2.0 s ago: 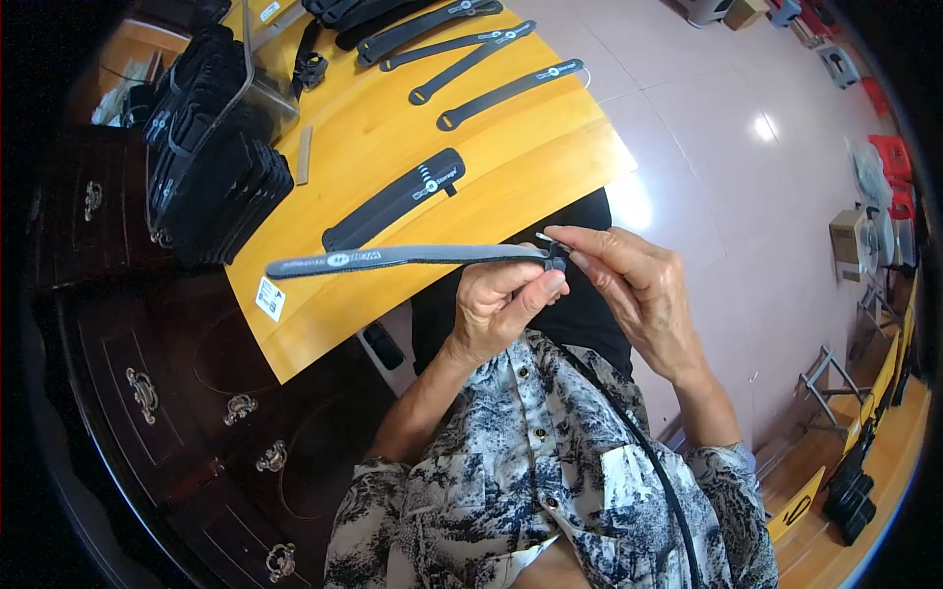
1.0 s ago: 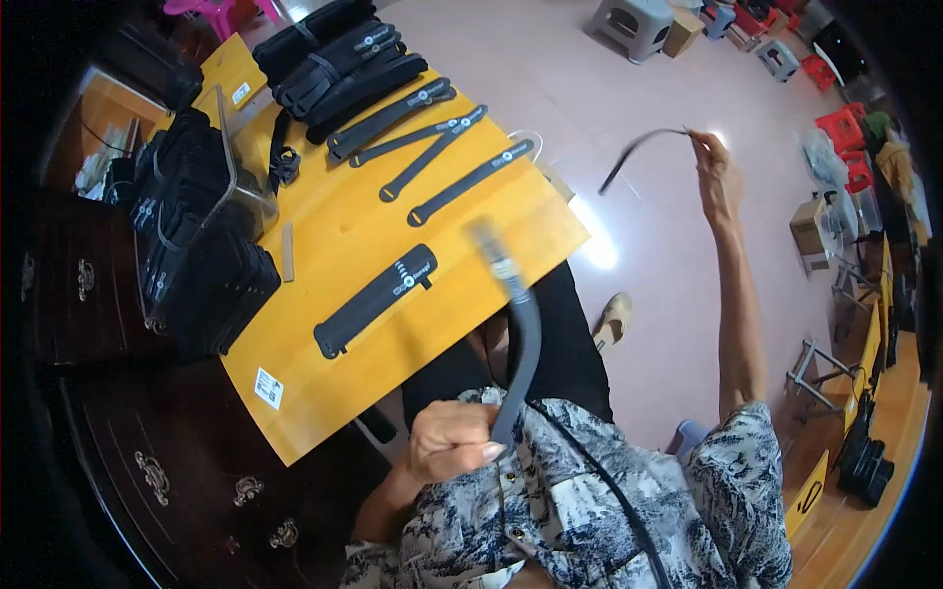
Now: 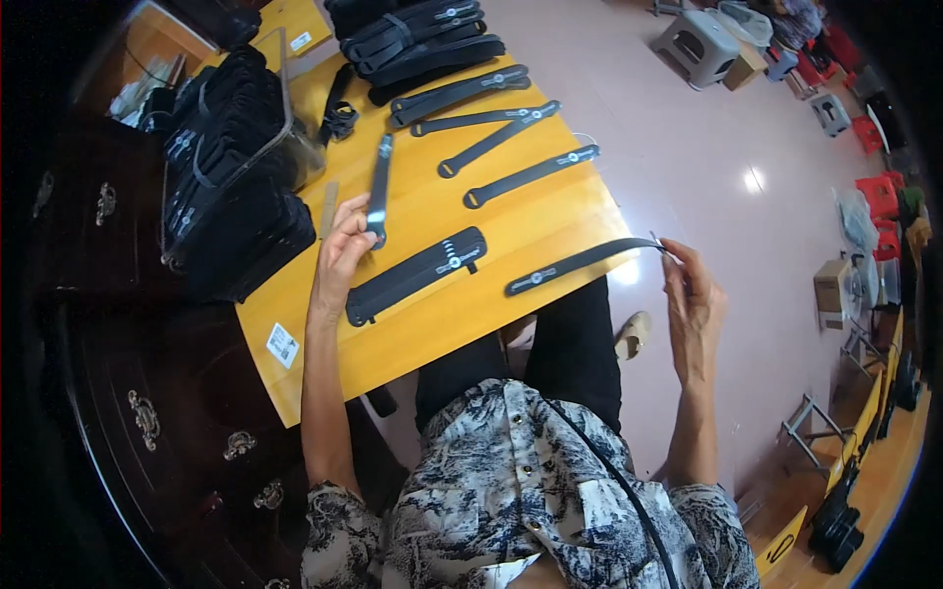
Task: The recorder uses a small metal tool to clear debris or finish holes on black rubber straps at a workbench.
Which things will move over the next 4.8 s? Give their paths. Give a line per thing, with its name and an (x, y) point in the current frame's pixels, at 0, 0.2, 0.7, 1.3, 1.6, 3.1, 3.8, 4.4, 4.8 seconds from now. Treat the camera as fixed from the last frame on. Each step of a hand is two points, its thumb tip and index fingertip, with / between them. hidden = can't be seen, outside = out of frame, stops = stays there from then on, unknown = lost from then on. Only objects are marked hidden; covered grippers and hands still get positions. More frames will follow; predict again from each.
small metal pointed tool: (663, 247) (669, 261) (626, 303) (624, 340) (563, 316) (553, 259) stops
black strap with logo: (380, 184) (370, 192) (359, 205) stops
black strap with logo: (584, 259) (595, 281) (555, 330) (503, 322) (514, 346) (429, 321) stops
left hand: (370, 239)/(380, 240) (351, 249)/(355, 258) (511, 307)/(500, 282) (498, 300)/(502, 288) (495, 343)/(513, 338) (374, 355)/(366, 348) (370, 356)/(361, 354) stops
right hand: (671, 263)/(669, 247) (678, 274)/(673, 260) (628, 314)/(623, 294) (587, 346)/(594, 307) (543, 327)/(533, 314) (528, 284)/(543, 286) (529, 274)/(543, 278) stops

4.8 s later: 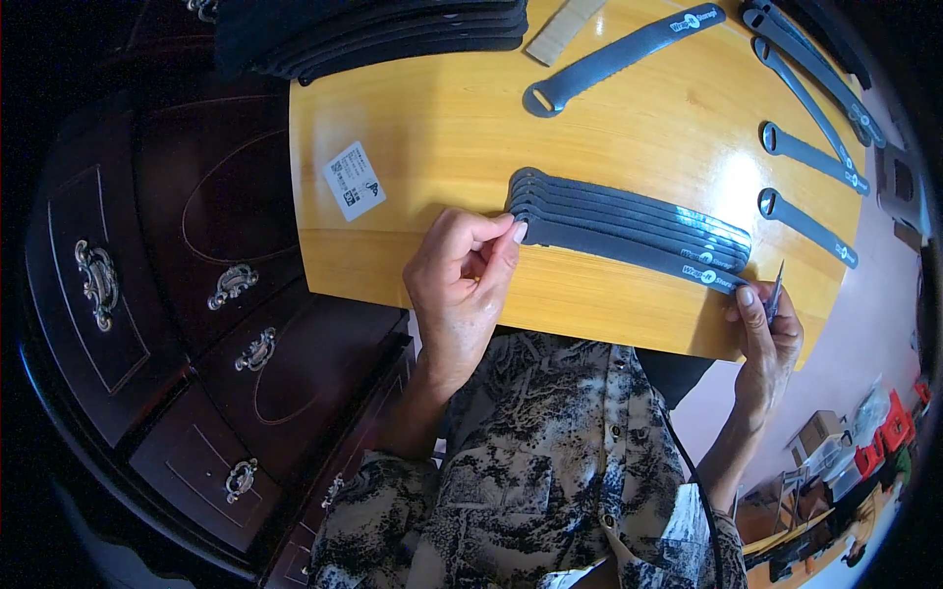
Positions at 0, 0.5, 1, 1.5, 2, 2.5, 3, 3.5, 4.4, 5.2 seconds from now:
small metal pointed tool: (775, 296) (772, 293) (774, 290) (768, 286) (765, 287) (758, 274) (764, 278) (713, 206) (575, 98) (749, 293)
black strap with logo: (622, 53) (622, 53) (622, 53) (622, 53) (622, 53) (622, 53) (622, 53) (622, 53) (638, 47) (623, 270)
black strap with logo: (634, 253) (632, 252) (637, 250) (643, 245) (639, 244) (637, 240) (639, 224) stops
left hand: (518, 232)/(505, 230) (518, 231)/(502, 232) (519, 228)/(506, 229) (516, 220)/(507, 227) (510, 224)/(500, 230) (512, 215)/(500, 217) (500, 224)/(495, 197) (582, 239)/(597, 174) (549, 109)/(526, 102) (520, 254)/(526, 237)
right hand: (747, 289)/(740, 292) (743, 286)/(738, 291) (744, 281)/(739, 286) (738, 275)/(735, 284) (735, 273)/(736, 290) (731, 265)/(740, 282) (736, 260)/(739, 274) (704, 200)/(707, 226) (602, 106)/(597, 81) (717, 295)/(719, 293)

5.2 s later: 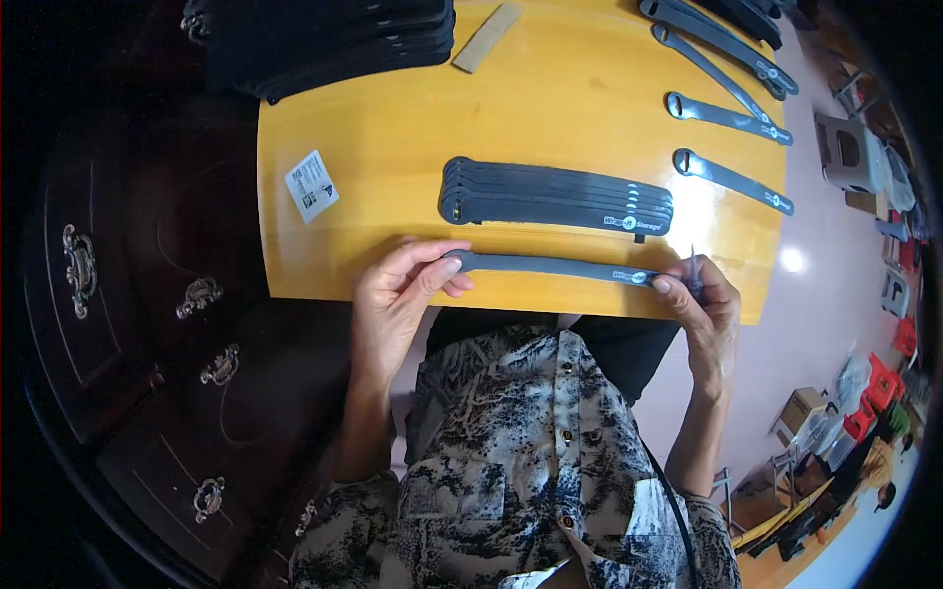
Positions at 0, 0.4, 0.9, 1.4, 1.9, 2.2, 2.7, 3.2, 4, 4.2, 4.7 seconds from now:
small metal pointed tool: (694, 275) (713, 270) (712, 266) (715, 269) (719, 276) (703, 268) (702, 263) (696, 240) (719, 179) (719, 152) (696, 178)
black strap with logo: (554, 267) (556, 246) (553, 240) (550, 239) (559, 237) (570, 230) (575, 226) (575, 226) (554, 213) stops
black strap with logo: (737, 183) (737, 183) (737, 183) (737, 183) (737, 183) (737, 183) (737, 183) (737, 183) (737, 183) (726, 171) (715, 194)
left hand: (453, 261)/(459, 246) (453, 238)/(444, 221) (449, 230)/(435, 221) (448, 230)/(435, 224) (454, 230)/(441, 226) (440, 231)/(429, 226) (439, 230)/(428, 228) (443, 228)/(433, 222) (554, 184)/(546, 175) (655, 162)/(655, 138) (659, 164)/(660, 149)
right hand: (659, 281)/(663, 281) (679, 272)/(675, 272) (677, 266)/(677, 271) (675, 263)/(675, 273) (678, 262)/(677, 266) (665, 256)/(668, 263) (662, 253)/(670, 264) (665, 239)/(678, 252) (690, 182)/(698, 184) (701, 159)/(708, 148) (686, 188)/(696, 179)

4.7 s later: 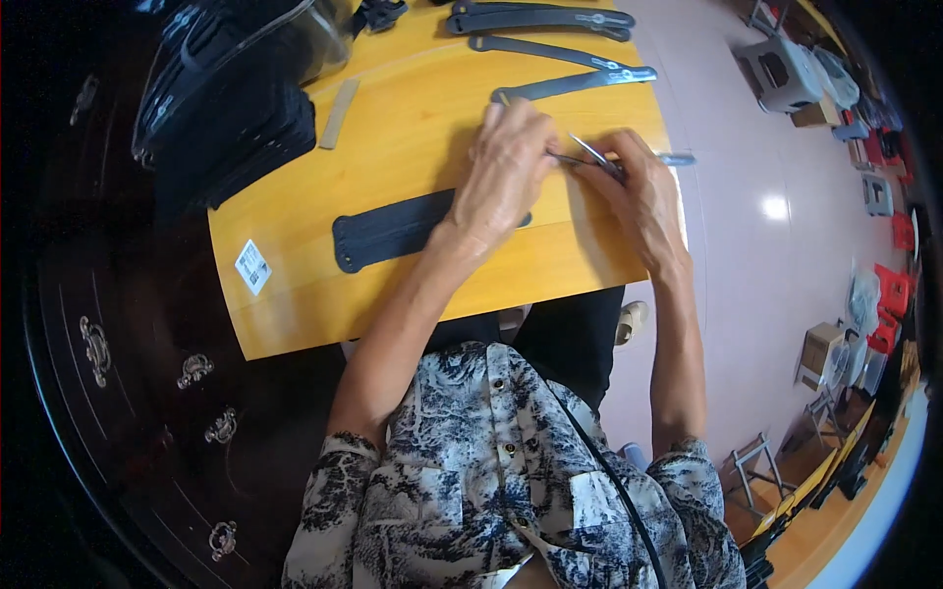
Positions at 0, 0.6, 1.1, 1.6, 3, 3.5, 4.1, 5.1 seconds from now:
small metal pointed tool: (600, 156) (617, 256) (636, 241) (639, 235) (626, 237) (616, 227) (568, 204) (582, 102)
black strap with logo: (609, 165) (481, 277) (470, 266) (468, 256) (464, 253) (467, 252) (457, 234) (457, 234)
black strap with logo: (572, 84) (572, 84) (572, 84) (572, 84) (572, 84) (572, 84) (572, 84) (604, 112)
left hand: (553, 157)/(547, 143) (407, 314)/(407, 300) (390, 286)/(382, 278) (388, 280)/(372, 274) (380, 281)/(371, 283) (378, 280)/(375, 275) (461, 297)/(460, 242) (538, 101)/(571, 76)
right hand: (592, 170)/(600, 158) (580, 275)/(597, 270) (593, 263)/(602, 263) (601, 244)/(611, 254) (580, 242)/(597, 253) (581, 230)/(602, 242) (546, 206)/(565, 228) (583, 110)/(587, 97)

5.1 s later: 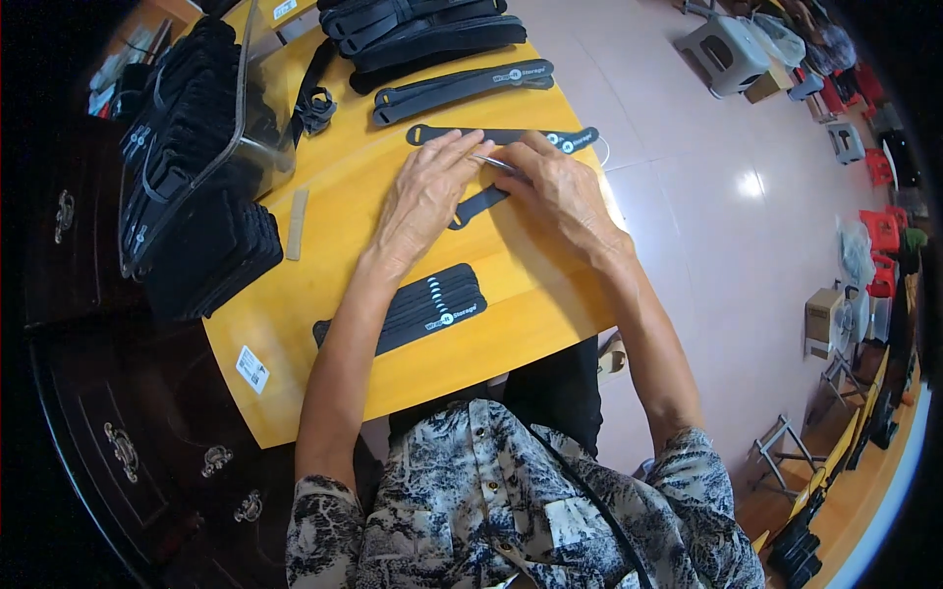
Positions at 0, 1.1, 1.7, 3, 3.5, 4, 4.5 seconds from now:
small metal pointed tool: (504, 166) (710, 271) (541, 355) (564, 291) (568, 296) (565, 301) (557, 301)
black strap with logo: (519, 178) (687, 264) (469, 372) (421, 341) stops
left hand: (465, 175)/(489, 141) (489, 185)/(495, 152) (425, 383)/(436, 369) (359, 364)/(348, 361) (360, 367)/(347, 365) stops
right hand: (505, 175)/(508, 160) (688, 274)/(693, 276) (517, 371)/(531, 358) (530, 305)/(545, 309) (530, 308)/(544, 311) (525, 311)/(539, 314) (518, 307)/(533, 314)

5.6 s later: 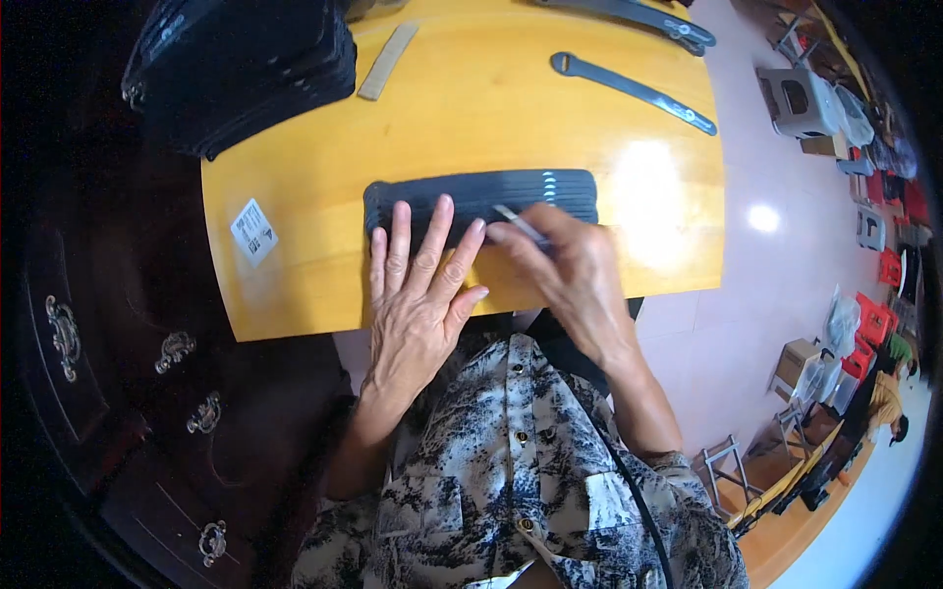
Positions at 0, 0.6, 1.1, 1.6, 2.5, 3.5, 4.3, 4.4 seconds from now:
small metal pointed tool: (525, 228) (685, 119) (671, 146) (609, 308) (609, 282) (610, 267) (609, 257) (614, 252)
black strap with logo: (639, 90) (621, 92) (617, 129) (485, 307) (471, 280) (470, 267) (479, 265) (478, 264)
left hand: (473, 289)/(473, 225) (539, 88)/(548, 55) (552, 131)/(544, 115) (413, 316)/(401, 296) (396, 279)/(377, 282) (392, 285)/(387, 268) (401, 311)/(436, 273) (399, 310)/(441, 270)
right hand: (513, 233)/(524, 237) (669, 118)/(674, 108) (658, 161)/(666, 156) (555, 324)/(582, 309) (551, 295)/(575, 284) (556, 276)/(586, 264) (563, 270)/(591, 260) (569, 266)/(597, 259)

